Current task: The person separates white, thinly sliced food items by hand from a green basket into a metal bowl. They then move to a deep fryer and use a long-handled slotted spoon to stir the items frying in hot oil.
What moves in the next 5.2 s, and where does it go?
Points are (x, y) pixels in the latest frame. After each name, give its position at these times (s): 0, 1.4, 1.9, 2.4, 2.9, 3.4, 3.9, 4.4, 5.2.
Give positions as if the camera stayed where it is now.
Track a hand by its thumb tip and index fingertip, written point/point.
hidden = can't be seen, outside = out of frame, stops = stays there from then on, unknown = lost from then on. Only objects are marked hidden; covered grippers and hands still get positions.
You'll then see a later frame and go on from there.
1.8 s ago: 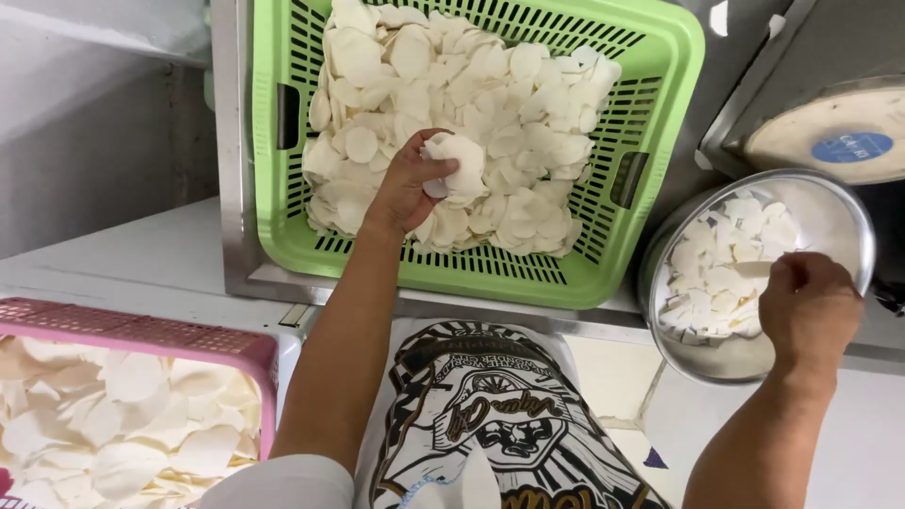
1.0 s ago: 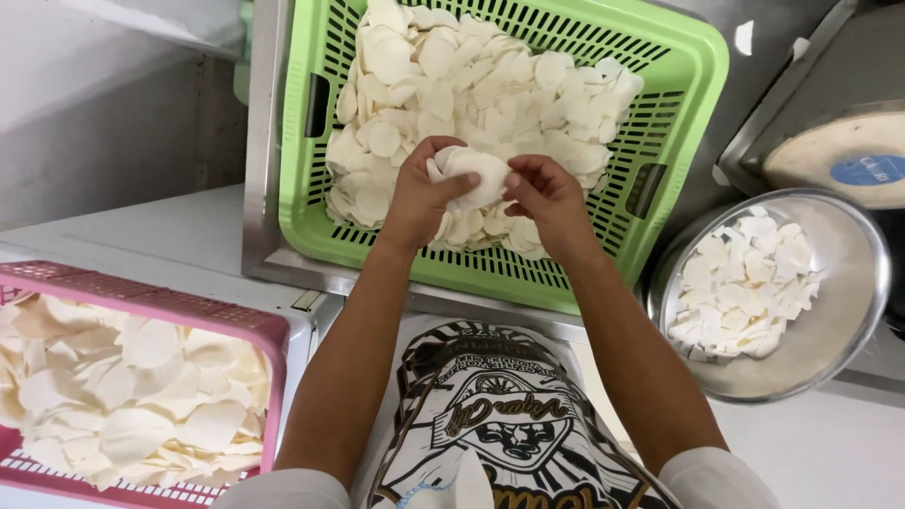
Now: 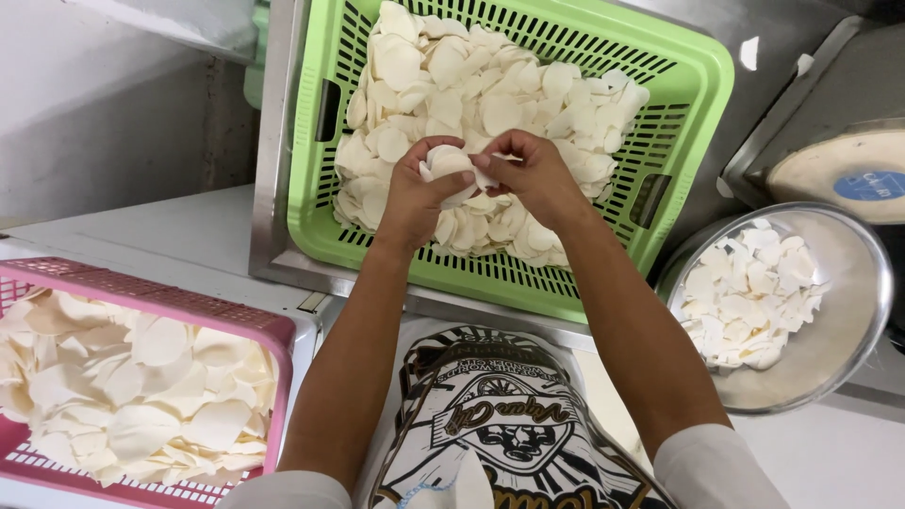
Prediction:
bunch of white slices: (452, 170) (445, 189) (453, 186) (443, 183) (442, 185) (432, 199) (441, 198) (454, 102) hidden
left hand: (474, 175)/(459, 145) (476, 185)/(466, 170) (472, 192)/(462, 166) (463, 167)/(450, 173) (452, 176)/(447, 163) (427, 172)/(441, 136) (439, 176)/(440, 138) (413, 109)/(393, 78) (470, 195)/(469, 161)
right hand: (477, 158)/(482, 157) (493, 122)/(494, 142) (475, 152)/(480, 147) (470, 175)/(473, 165) (486, 108)/(489, 147) (465, 160)/(472, 140) (444, 210)/(447, 176) (474, 129)/(475, 102) (510, 172)/(510, 169)

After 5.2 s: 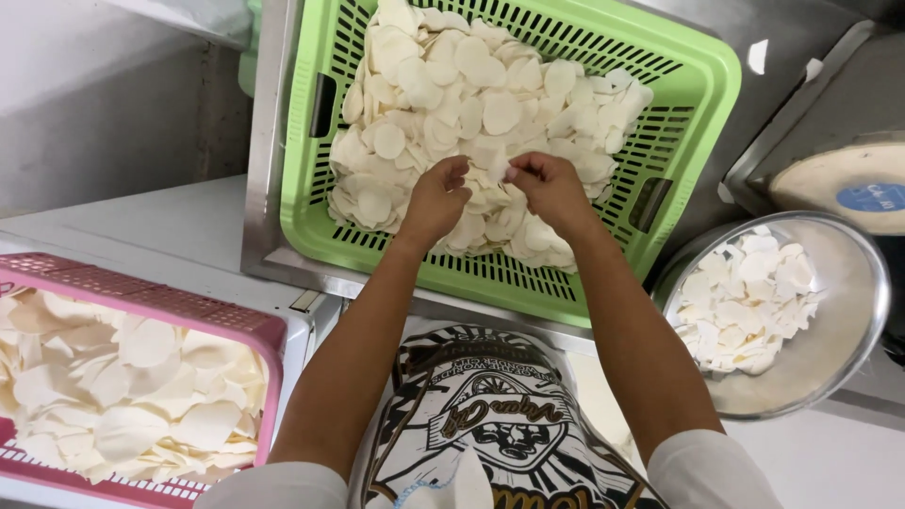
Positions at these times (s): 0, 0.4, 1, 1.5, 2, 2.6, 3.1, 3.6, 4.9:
bunch of white slices: hidden hidden (496, 187) (479, 181) (479, 182) (481, 181) (486, 200) (418, 117) hidden
left hand: (466, 193)/(465, 158) (438, 187)/(430, 155) (486, 177)/(488, 160) (474, 175)/(468, 160) (488, 191)/(481, 169) (492, 188)/(490, 168) (483, 222)/(484, 196) (422, 146)/(404, 111) (403, 204)/(407, 203)
right hand: (507, 171)/(507, 168) (495, 205)/(485, 179) (503, 197)/(503, 192) (504, 178)/(508, 176) (530, 164)/(542, 169) (742, 292)/(763, 296) (520, 198)/(525, 202) (453, 103)/(471, 121) (426, 184)/(427, 190)

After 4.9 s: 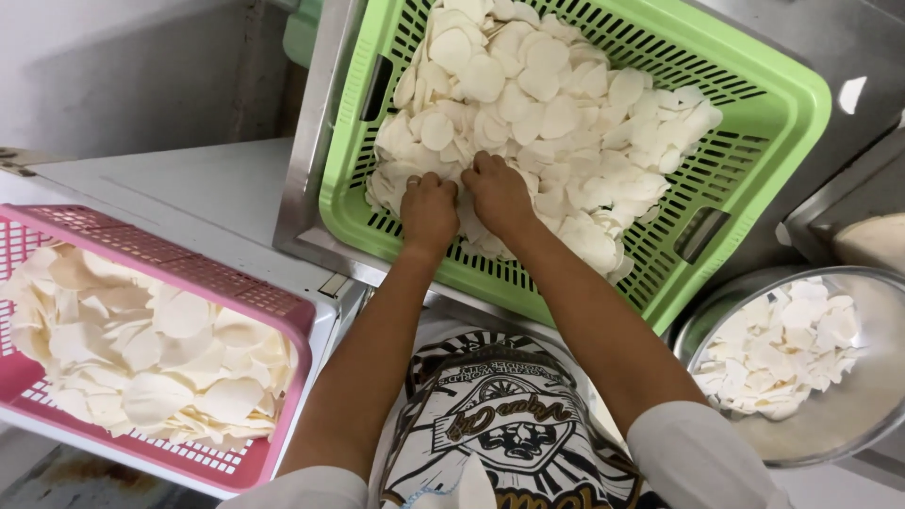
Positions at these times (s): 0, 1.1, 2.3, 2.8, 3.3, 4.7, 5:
small bunch of white slices: hidden (552, 187) (575, 202) (629, 275) (617, 327) (665, 328) (728, 366)
left hand: (445, 196)/(449, 196) (545, 191)/(549, 173) (587, 215)/(595, 195) (631, 288)/(646, 265) (636, 315)/(640, 300) (668, 329)/(695, 295) (750, 364)/(759, 342)
right hand: (472, 179)/(471, 185) (570, 142)/(561, 159) (630, 293)/(635, 277) (648, 286)/(657, 270) (811, 358)/(801, 365) (830, 379)/(822, 379) (868, 430)/(854, 434)

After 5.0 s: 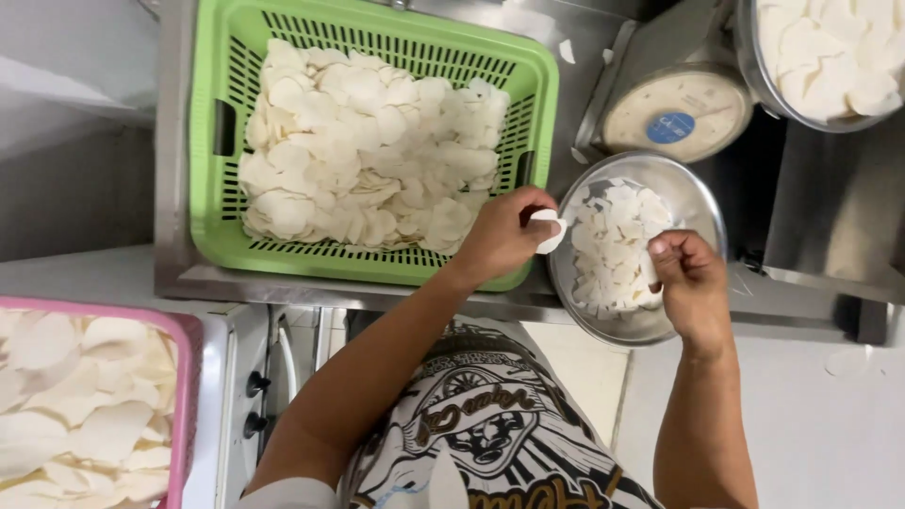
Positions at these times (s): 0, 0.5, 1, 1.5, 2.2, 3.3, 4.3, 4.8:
small bunch of white slices: (547, 230) (421, 246) hidden hidden hidden hidden hidden hidden
left hand: (556, 219)/(558, 204) (433, 247)/(421, 234) (514, 246)/(511, 232) (401, 228)/(400, 225) (348, 262)/(347, 255) (410, 203)/(406, 193) (377, 245)/(377, 226) (390, 292)/(394, 282)
right hand: (657, 239)/(653, 248) (495, 224)/(506, 217) (620, 243)/(617, 248) (613, 234)/(631, 211) (473, 182)/(473, 171) (468, 192)/(465, 183) (619, 246)/(634, 247) (601, 171)/(605, 156)

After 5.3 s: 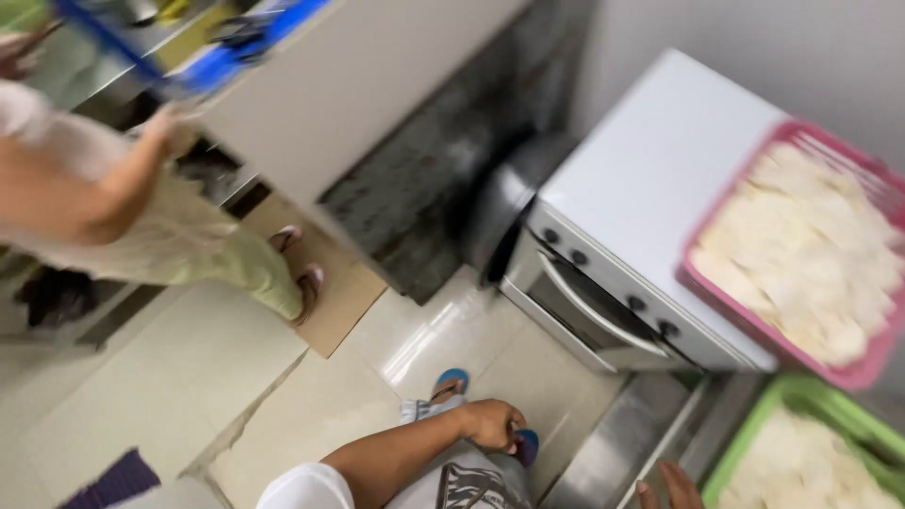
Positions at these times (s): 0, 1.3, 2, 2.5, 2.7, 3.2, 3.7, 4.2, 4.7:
long wooden-handled slotted spoon: hidden (68, 21) (68, 21) (68, 21) (68, 21) (110, 4) outside (145, 5) (160, 5)
left hand: (512, 451)/(522, 428) (321, 382)/(328, 370) (163, 312)/(178, 305) (123, 289)/(132, 289) (59, 208)/(82, 218) (12, 78)/(51, 95) (24, 72)/(42, 73) (60, 97)/(69, 87) (78, 105)/(78, 103)
right hand: (647, 473)/(657, 461) (411, 369)/(419, 355) (202, 277)/(210, 276) (222, 144)/(219, 145) (178, 112)/(177, 115) (38, 52)/(85, 52) (25, 45)/(40, 45) (119, 88)/(109, 90) (124, 77)/(146, 83)

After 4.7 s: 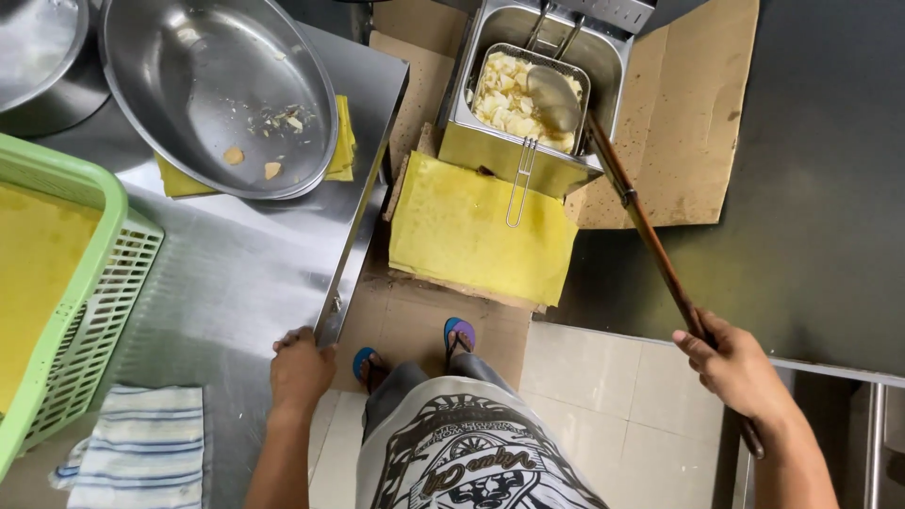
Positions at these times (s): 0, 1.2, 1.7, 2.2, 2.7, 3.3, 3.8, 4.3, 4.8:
long wooden-handled slotted spoon: (639, 223) (631, 220) (621, 222) (626, 222) (652, 240) (650, 234) (643, 233) (672, 227) (639, 229)
left hand: (330, 348)/(309, 343) (331, 347)/(314, 347) (332, 347)/(311, 343) (330, 345)/(313, 346) (333, 345)/(315, 349) (334, 344)/(307, 343) (340, 344)/(313, 339) (444, 366)/(425, 345) (502, 309)/(491, 287)
right hand: (678, 336)/(671, 324) (662, 320)/(653, 310) (655, 324)/(651, 298) (665, 336)/(656, 327) (682, 349)/(684, 317) (680, 342)/(674, 312) (681, 339)/(670, 318) (702, 336)/(697, 301) (670, 340)/(677, 307)

